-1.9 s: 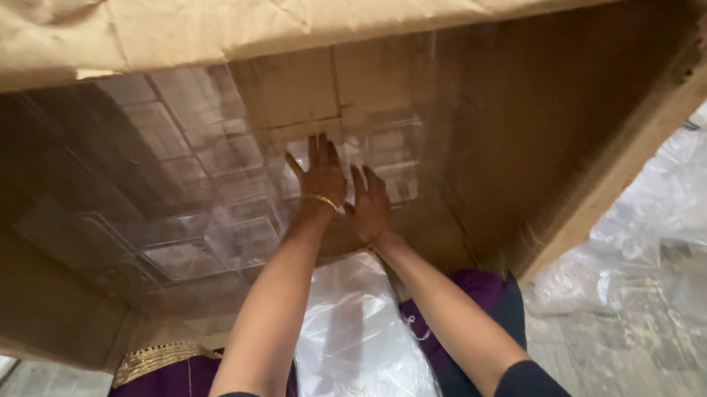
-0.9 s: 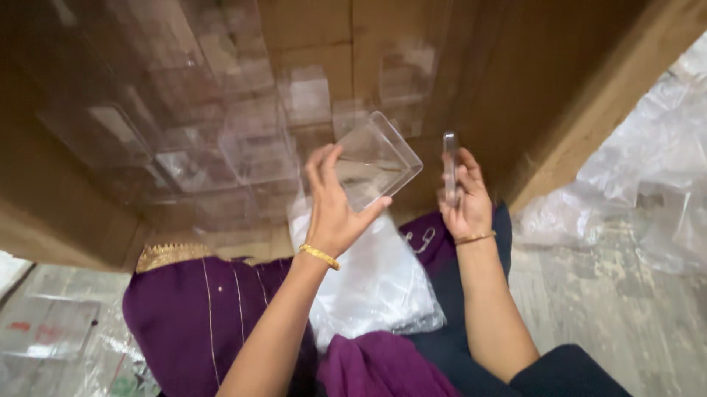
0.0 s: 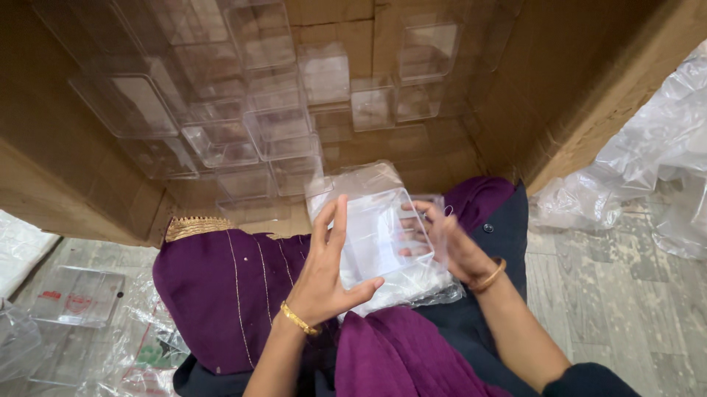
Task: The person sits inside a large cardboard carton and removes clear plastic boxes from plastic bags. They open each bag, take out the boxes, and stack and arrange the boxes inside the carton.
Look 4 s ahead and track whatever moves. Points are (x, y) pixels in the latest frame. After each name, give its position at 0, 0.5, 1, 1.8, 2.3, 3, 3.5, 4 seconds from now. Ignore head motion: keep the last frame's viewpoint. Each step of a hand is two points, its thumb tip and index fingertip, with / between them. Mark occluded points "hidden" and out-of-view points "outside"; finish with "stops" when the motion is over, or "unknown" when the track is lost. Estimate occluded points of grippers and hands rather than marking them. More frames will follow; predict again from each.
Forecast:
clear plastic box base: (381, 234) (370, 257) (374, 268) (381, 275) (378, 267) (368, 260) (369, 253) (376, 251)
clear plastic box lid: (423, 228) (398, 256) (396, 266) (401, 273) (396, 265) (370, 260) (371, 253) (377, 250)
left hand: (380, 285)/(340, 197) (392, 319)/(347, 203) (401, 330)/(352, 209) (410, 334)/(367, 206) (404, 314)/(379, 216) (319, 237)/(343, 222) (317, 264)/(337, 213) (322, 253)/(348, 226)
right hand: (442, 223)/(404, 205) (404, 309)/(399, 205) (404, 322)/(391, 220) (407, 329)/(399, 227) (402, 322)/(393, 224) (387, 295)/(396, 232) (394, 296)/(405, 214) (413, 281)/(412, 222)

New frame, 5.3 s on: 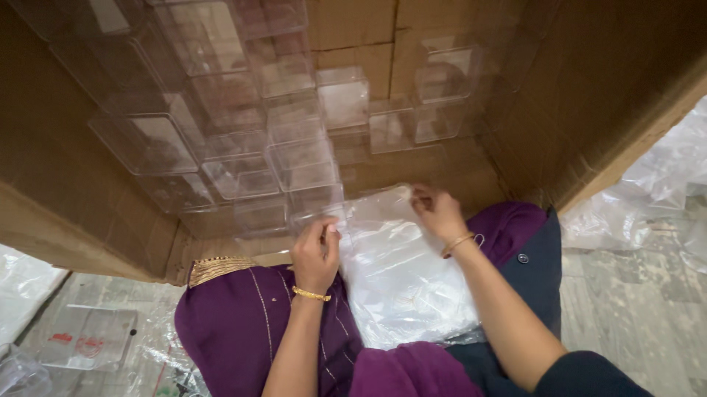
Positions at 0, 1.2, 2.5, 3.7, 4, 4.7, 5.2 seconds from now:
clear plastic box base: (315, 210) (316, 197) (327, 164) stops
clear plastic box lid: (315, 205) (316, 192) (337, 219) stops
large pack of plastic bags: (403, 270) (516, 271) (545, 314) stops
loose bunch of translucent plastic bags: hidden hidden (495, 260) (495, 248) (501, 225) (450, 103) (318, 153)
left hand: (332, 229)/(335, 223) (336, 228)/(325, 195) (500, 307)/(510, 274) (490, 258)/(478, 219) (500, 241)/(476, 207) (410, 175)/(399, 110) (319, 204)/(284, 152)
right hand: (410, 203)/(410, 192) (550, 257)/(567, 221) (480, 233)/(478, 223) (497, 211)/(499, 196) (505, 193)/(508, 180) (480, 70)/(495, 76) (302, 106)/(300, 102)

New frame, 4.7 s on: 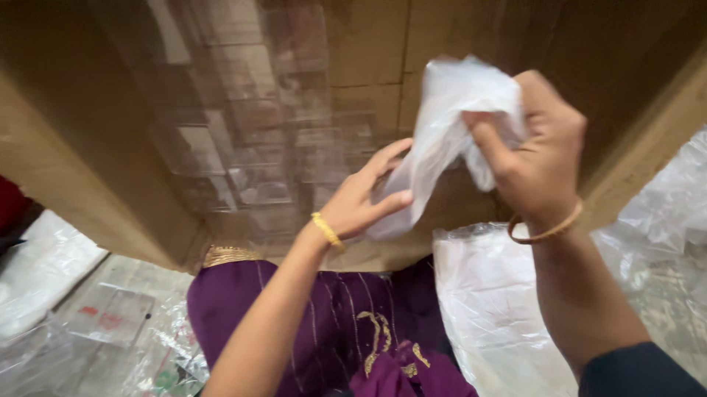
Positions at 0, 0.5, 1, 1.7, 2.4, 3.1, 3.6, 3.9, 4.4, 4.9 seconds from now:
clear plastic box base: (340, 184) (340, 184) (340, 184) (340, 184) (340, 184) (340, 184) (340, 184) (384, 223) (373, 271) (417, 220)
clear plastic box lid: (346, 234) (346, 234) (346, 234) (346, 234) (346, 234) hidden hidden hidden (371, 296) (417, 248)
loose bunch of translucent plastic bags: (447, 138) (333, 174) (317, 320) (332, 291) (351, 296) (323, 298) (308, 298) (296, 281) (284, 278) (336, 334)
single clear plastic bag: hidden hidden hidden hidden (365, 259) (356, 261) (374, 248) (382, 259) (365, 283) (419, 244)
left hand: (412, 199)/(407, 143) (331, 219)/(306, 172) (271, 275)/(290, 261) (323, 208)/(328, 206) (342, 208)/(348, 217) (322, 196)/(321, 200) (326, 173)/(322, 166) (361, 185)/(364, 185) (366, 185)/(364, 191) (375, 213)/(410, 227)
right hand: (469, 112)/(483, 118) (323, 133)/(322, 130) (304, 250)/(298, 246) (357, 215)/(354, 216) (380, 200)/(374, 198) (424, 190)/(420, 200) (388, 182)/(381, 170) (391, 200)/(374, 197) (394, 246)/(353, 248) (439, 216)/(430, 212)

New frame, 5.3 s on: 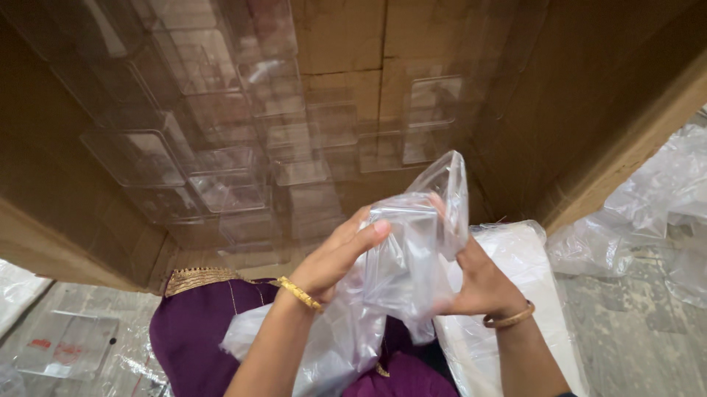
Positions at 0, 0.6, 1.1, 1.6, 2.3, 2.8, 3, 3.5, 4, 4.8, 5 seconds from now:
clear plastic box base: (402, 256) (401, 280) (410, 271) (420, 258) (386, 222) (384, 222) (380, 222) (384, 214) (397, 205) stops
clear plastic box lid: (409, 254) (412, 266) (419, 265) (425, 254) (385, 219) (383, 220) (380, 219) (384, 211) (397, 201) stops
loose bunch of translucent plastic bags: (315, 342) (312, 347) (311, 347) (302, 352) (300, 331) (293, 346) (294, 341) (299, 335) (315, 332) (286, 317) (280, 329)
single clear plastic bag: (413, 245) (416, 256) (419, 260) (425, 257) (386, 223) (384, 223) (381, 223) (384, 216) (396, 206) stops
clear plastic box base: hidden hidden hidden hidden hidden hidden hidden hidden hidden (256, 225) (254, 241)
left hand: (385, 225)/(396, 206) (395, 233)/(407, 208) (405, 231)/(411, 209) (407, 313)/(390, 198) (362, 224)/(343, 219) (367, 249)/(357, 236) (379, 259)/(357, 228) (383, 258)/(369, 227) (357, 244)/(369, 237) (197, 240)/(252, 199) (194, 255)/(256, 213)
right hand: (425, 319)/(432, 202) (430, 323)/(434, 215) (428, 313)/(431, 230) (441, 309)/(437, 238) (395, 209)/(387, 210) (418, 203)/(424, 202) (411, 208)/(417, 207) (447, 187)/(447, 189) (418, 216)/(440, 182) (362, 219)/(355, 194) (361, 222)/(354, 196)

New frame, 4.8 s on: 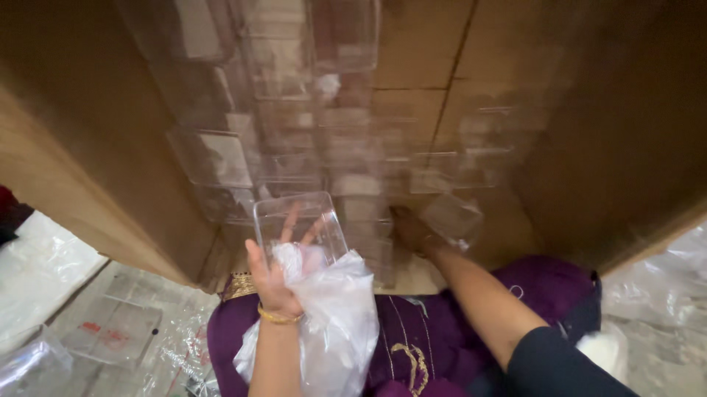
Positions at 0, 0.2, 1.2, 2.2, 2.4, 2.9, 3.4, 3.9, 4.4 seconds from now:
loose bunch of translucent plastic bags: (320, 325) (316, 337) (322, 328) (328, 321) (330, 326) (331, 332) (326, 345) (324, 349) (320, 354)
clear plastic box base: (298, 229) (297, 246) (307, 231) (327, 223) (333, 225) (349, 231) (349, 239) (357, 247) (363, 256)
clear plastic box lid: hidden hidden (377, 211) (386, 203) (361, 223) (370, 229) (370, 235) (381, 243) (385, 257)
left hand: (242, 239)/(297, 203) (240, 254)/(300, 218) (256, 237)/(304, 210) (288, 223)/(329, 208) (299, 217)/(334, 203) (321, 226)/(351, 220) (326, 233)/(351, 220) (332, 236)/(354, 225) (340, 249)/(358, 235)
right hand: (391, 232)/(387, 205) (390, 234)/(385, 207) (395, 223)/(388, 204) (425, 183)/(415, 177) (371, 226)/(368, 210) (386, 261)/(369, 183) (376, 276)/(356, 182) (386, 290)/(366, 198) (386, 303)/(368, 209)

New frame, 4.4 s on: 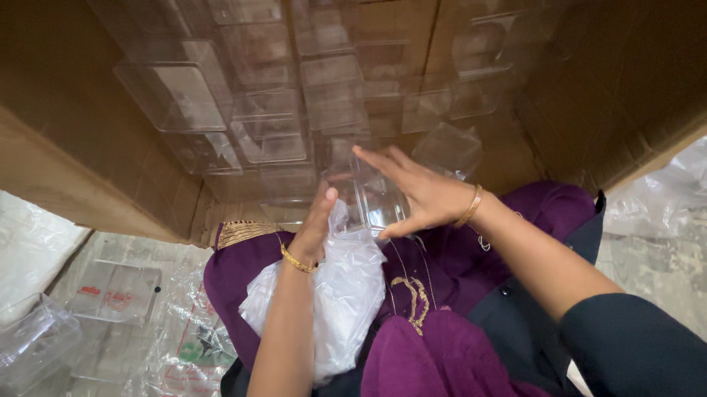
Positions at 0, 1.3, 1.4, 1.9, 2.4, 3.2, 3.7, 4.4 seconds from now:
loose bunch of translucent plastic bags: (323, 296) (333, 297) (330, 288) (334, 272) (329, 271) (330, 279) (274, 277) (308, 244)
clear plastic box base: (356, 196) (391, 178) (395, 138) (343, 134) (343, 134) (343, 134) (343, 134) (405, 179)
clear plastic box lid: (379, 195) (395, 176) (397, 135) (343, 128) (343, 128) (343, 128) (343, 128) (408, 176)
single clear plastic bag: hidden hidden hidden hidden (361, 244) (367, 247) (345, 204) (394, 217)
left hand: (332, 192)/(350, 177) (359, 210)/(334, 171) (346, 204)/(327, 174) (332, 176)/(345, 171) (348, 169)/(344, 181) (306, 173)/(319, 180) (313, 140)/(307, 135) (364, 133)/(364, 111)
right hand: (383, 241)/(357, 146) (406, 210)/(413, 150) (403, 167)/(418, 111) (381, 151)/(382, 124) (384, 179)/(382, 176) (425, 168)/(421, 184) (386, 125)/(379, 108) (431, 137)/(387, 139)

